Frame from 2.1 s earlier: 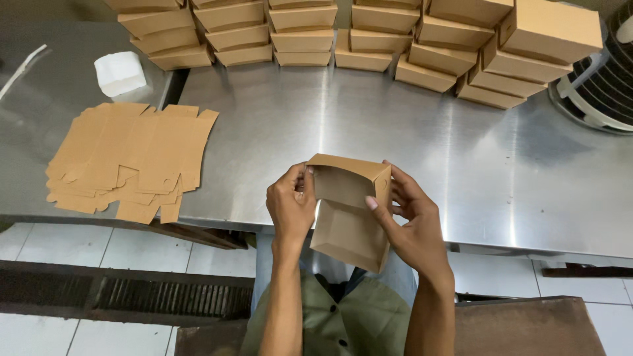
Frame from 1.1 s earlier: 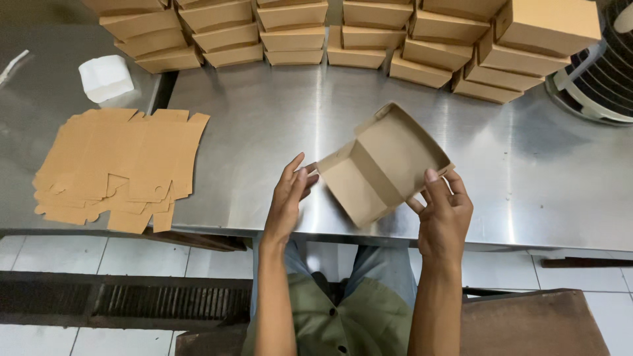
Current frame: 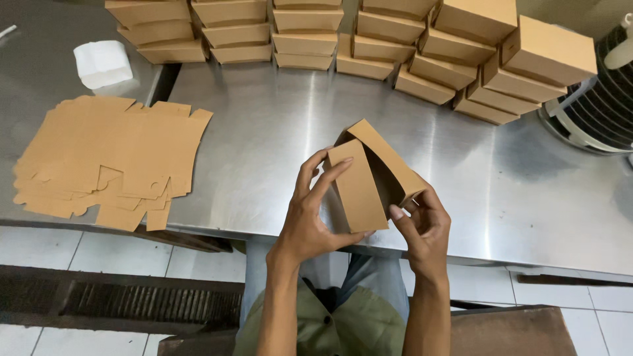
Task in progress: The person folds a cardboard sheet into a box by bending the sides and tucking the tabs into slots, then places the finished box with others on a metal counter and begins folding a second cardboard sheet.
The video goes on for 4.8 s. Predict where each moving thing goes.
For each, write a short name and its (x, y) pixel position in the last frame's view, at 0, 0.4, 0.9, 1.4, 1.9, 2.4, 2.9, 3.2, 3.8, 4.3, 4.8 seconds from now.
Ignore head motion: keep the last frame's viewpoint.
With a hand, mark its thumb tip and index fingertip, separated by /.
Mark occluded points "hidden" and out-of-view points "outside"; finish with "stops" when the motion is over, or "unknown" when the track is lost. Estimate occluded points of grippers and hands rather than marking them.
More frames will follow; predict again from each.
brown cardboard box with hinged lid: (372, 176) (368, 176) (378, 173) (378, 169) (374, 170) (361, 169) stops
left hand: (371, 238)/(352, 160) (371, 223)/(348, 158) (382, 209)/(385, 185) (381, 201)/(386, 185) (371, 195)/(377, 184) (360, 182)/(362, 170) (367, 191)/(358, 193) (362, 181)/(363, 182) (370, 185)/(370, 184) (377, 188)/(378, 191) (380, 185)/(378, 181)
right hand: (395, 209)/(407, 175) (385, 214)/(389, 181) (396, 213)/(407, 174) (400, 209)/(418, 170) (396, 205)/(410, 162) (380, 194)/(398, 162) (408, 189)/(402, 180) (403, 182)/(395, 181) (391, 185)/(393, 183) (394, 184)/(394, 184) (395, 183)/(394, 186)

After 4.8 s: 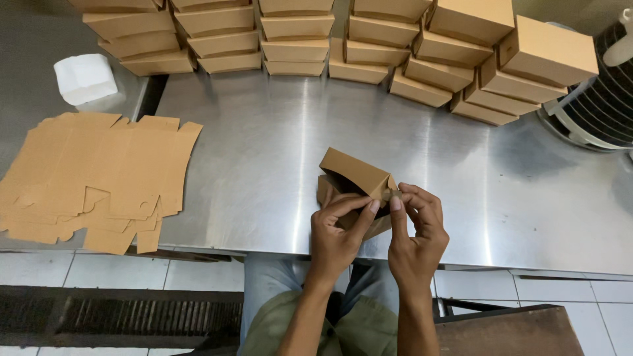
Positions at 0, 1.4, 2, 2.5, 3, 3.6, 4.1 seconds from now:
brown cardboard box with hinged lid: (356, 188) (365, 185) (362, 182) (373, 181) (365, 176) (362, 189) (354, 186)
left hand: (379, 202)/(378, 197) (372, 197)/(367, 192) (380, 199)/(371, 195) (374, 266)/(321, 178) (372, 228)/(324, 171) (387, 250)/(355, 180) (375, 214)/(348, 177)
right hand: (395, 197)/(394, 201) (378, 203)/(385, 189) (371, 205)/(393, 178) (386, 197)/(417, 175) (398, 205)/(411, 178) (385, 223)/(401, 182) (368, 225)/(385, 182)

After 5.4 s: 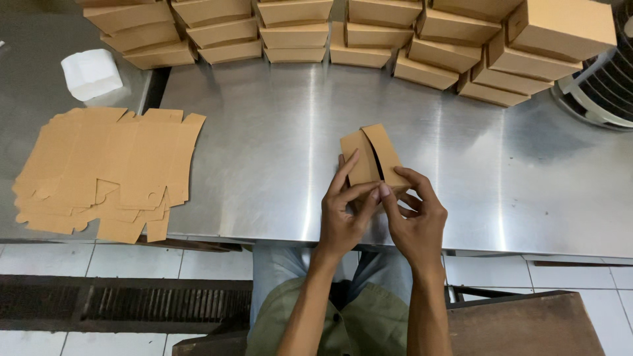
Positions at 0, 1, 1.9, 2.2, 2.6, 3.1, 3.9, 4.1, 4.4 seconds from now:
brown cardboard box with hinged lid: (372, 164) (378, 166) (363, 179) (347, 194) (349, 212) (378, 190) (490, 140) (502, 136) (502, 136)
left hand: (380, 190)/(384, 180) (387, 190)/(382, 180) (347, 184)/(326, 149) (345, 217)/(322, 157) (363, 226)/(343, 181) (350, 202)/(322, 156) (343, 216)/(317, 181) (338, 212)/(314, 180) (335, 208)/(310, 176)
right hand: (381, 187)/(397, 166) (396, 189)/(404, 174) (387, 196)/(396, 173) (384, 206)/(382, 178) (361, 230)/(371, 183) (384, 220)/(406, 178) (450, 171)/(481, 140) (456, 166)/(495, 138) (453, 171)/(478, 145)

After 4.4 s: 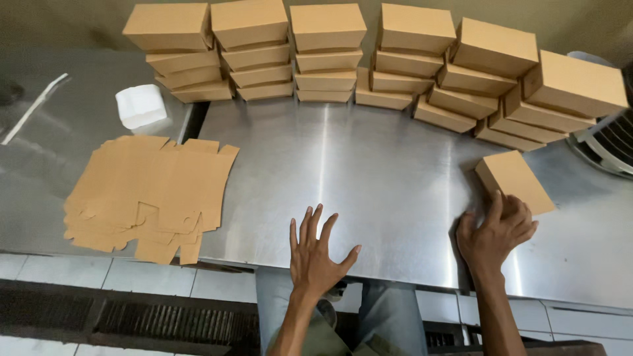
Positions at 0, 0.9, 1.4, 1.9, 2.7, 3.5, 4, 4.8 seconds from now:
flat die-cut cardboard sheet: (150, 193) (150, 193) (150, 193) (148, 187) (148, 110) (341, 200) (341, 207) (341, 207)
left hand: (359, 247)/(336, 214) (347, 230)/(337, 208) (248, 207)/(235, 192) (219, 195)/(200, 192) (62, 165)/(56, 160) (320, 222)/(314, 199) (329, 243)/(333, 240) (364, 289)/(349, 240)
right hand: (471, 217)/(497, 195) (476, 212)/(496, 199) (445, 235)/(440, 221) (435, 236)/(429, 221) (436, 234)/(430, 221) (438, 232)/(432, 218) (437, 234)/(429, 222) (428, 233)/(422, 222)

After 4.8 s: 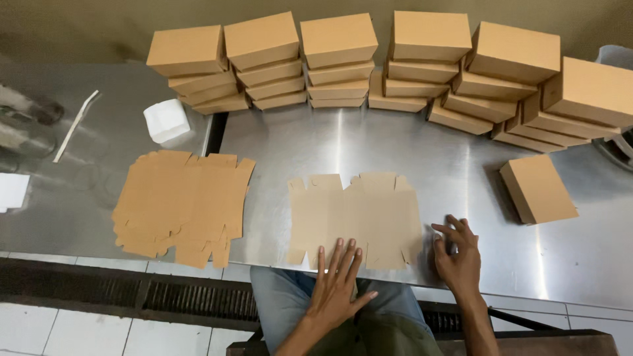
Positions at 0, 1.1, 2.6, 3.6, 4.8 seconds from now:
flat die-cut cardboard sheet: (354, 221) (385, 240) (382, 246) (383, 246) (335, 132)
left hand: (377, 293)/(362, 249) (372, 269)/(354, 246) (368, 220)/(369, 195) (367, 217)/(375, 190) (311, 149)/(325, 130)
right hand: (438, 238)/(432, 228) (372, 203)/(369, 173) (373, 220)/(380, 195) (376, 216)/(378, 190) (356, 130)/(347, 130)

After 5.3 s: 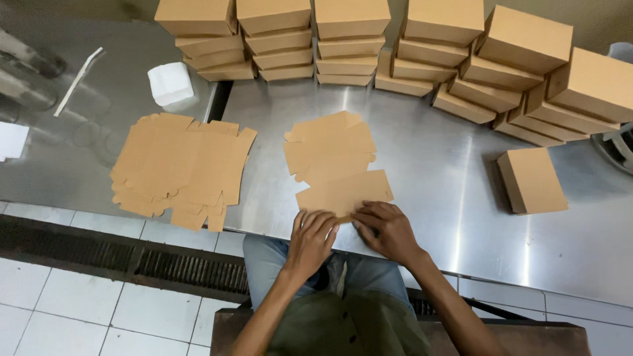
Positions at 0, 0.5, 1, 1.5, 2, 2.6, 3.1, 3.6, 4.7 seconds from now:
left hand: (338, 227)/(338, 221) (359, 241)/(354, 223) (356, 252)/(346, 215) (355, 247)/(350, 215) (362, 247)/(351, 219) (358, 249)/(350, 220) (365, 245)/(353, 215) (364, 250)/(355, 216) (376, 244)/(352, 208)
right hand: (355, 223)/(352, 217) (353, 206)/(353, 200) (359, 229)/(353, 215) (362, 236)/(353, 217) (362, 233)/(355, 219) (359, 231)/(354, 214) (364, 227)/(360, 219) (363, 229)/(360, 217) (364, 225)/(362, 205)

